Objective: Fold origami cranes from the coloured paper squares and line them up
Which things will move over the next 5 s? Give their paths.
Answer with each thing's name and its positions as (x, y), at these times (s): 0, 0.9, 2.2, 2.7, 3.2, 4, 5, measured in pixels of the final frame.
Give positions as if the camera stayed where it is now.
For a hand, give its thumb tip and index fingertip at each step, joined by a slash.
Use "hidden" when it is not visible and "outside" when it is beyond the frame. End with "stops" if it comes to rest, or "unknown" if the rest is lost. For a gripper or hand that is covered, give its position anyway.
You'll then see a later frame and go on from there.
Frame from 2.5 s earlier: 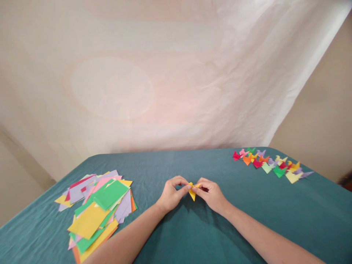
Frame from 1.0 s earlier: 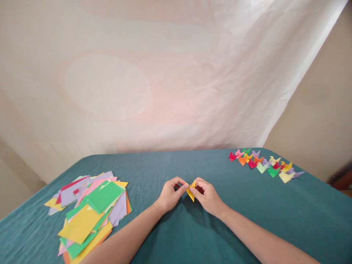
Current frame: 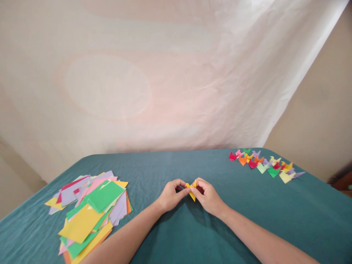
left hand: (190, 189)/(189, 191) (188, 188)/(188, 188) (187, 186)/(189, 186) (187, 187)/(188, 189) (187, 191)/(188, 191) (188, 193)/(188, 191) (184, 193)/(190, 189)
right hand: (192, 188)/(196, 194) (192, 186)/(194, 191) (195, 183)/(193, 186) (192, 188)/(191, 190) stops

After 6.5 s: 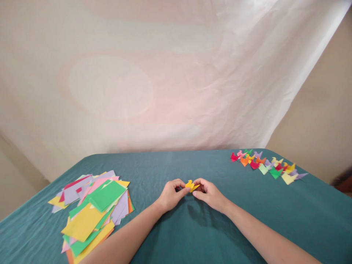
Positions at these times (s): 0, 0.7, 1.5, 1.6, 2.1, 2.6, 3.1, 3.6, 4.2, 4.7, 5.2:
right hand: (193, 193)/(192, 188) (193, 191)/(193, 195) (193, 191)/(194, 194) (193, 192)/(194, 195) (192, 191)/(194, 193) (193, 192)/(195, 195) (194, 190)/(198, 195) (193, 190)/(195, 193) (195, 188)/(194, 192) (196, 185)/(194, 189) (194, 187)/(194, 187)

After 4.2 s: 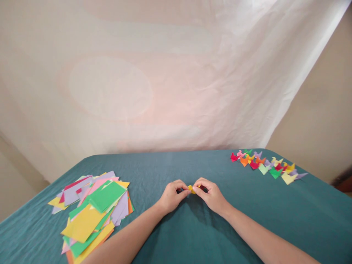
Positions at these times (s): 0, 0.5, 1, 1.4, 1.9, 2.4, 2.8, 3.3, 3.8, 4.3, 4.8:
left hand: (191, 190)/(190, 194) (189, 189)/(190, 188) (187, 188)/(188, 188) (188, 190)/(188, 189) (189, 194)/(191, 192) (191, 195)/(193, 190) (192, 198)/(193, 190) (192, 202)/(193, 188) (188, 196)/(192, 186) (190, 197)/(191, 188) (191, 195)/(193, 191)
right hand: (195, 188)/(194, 192) (195, 185)/(194, 190) (194, 188)/(194, 188) (194, 188)/(193, 192) (193, 192)/(193, 193) (193, 193)/(191, 191) (193, 195)/(190, 191) (192, 197)/(191, 189) (201, 189)/(196, 185) (195, 193)/(193, 194) (195, 191)/(192, 192)

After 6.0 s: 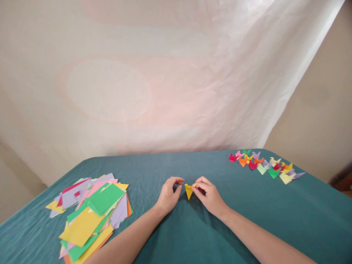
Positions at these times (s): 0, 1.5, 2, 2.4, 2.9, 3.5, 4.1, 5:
left hand: (179, 187)/(184, 182) (185, 191)/(187, 188) (189, 195)/(189, 197) (188, 193)/(188, 193) (188, 191)/(189, 190) (184, 191)/(189, 188) (184, 195)/(191, 190) (185, 194)/(191, 190)
right hand: (195, 188)/(193, 192) (195, 189)/(194, 190) (193, 193)/(193, 197) (194, 193)/(194, 196) (196, 192)/(195, 193) (196, 195)/(194, 197) (204, 196)/(195, 188) (197, 197)/(194, 191)

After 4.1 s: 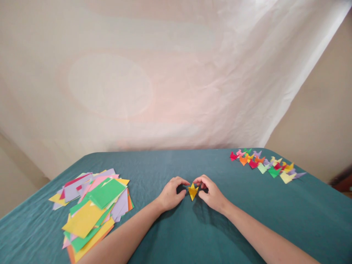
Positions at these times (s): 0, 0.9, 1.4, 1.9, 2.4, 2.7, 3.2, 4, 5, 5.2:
yellow origami crane: (193, 191) (193, 190) (198, 180) (276, 169) (302, 181) (299, 181) (301, 180) hidden (302, 185) hidden
left hand: (183, 192)/(190, 187) (185, 191)/(191, 186) (183, 189)/(189, 186) (184, 188)/(189, 186) (184, 188)/(189, 187) (184, 188)/(189, 188) (185, 188)/(190, 188) (185, 188)/(190, 189) (180, 196)/(186, 192) (171, 202)/(177, 194)
right hand: (204, 193)/(195, 185) (196, 194)/(194, 188) (200, 181)/(200, 181) (280, 172)/(278, 173) (307, 183)/(304, 184) (305, 184)/(304, 186) (304, 183)/(303, 186) (287, 165)/(278, 158) (192, 206)/(185, 208) (191, 207)/(185, 211)

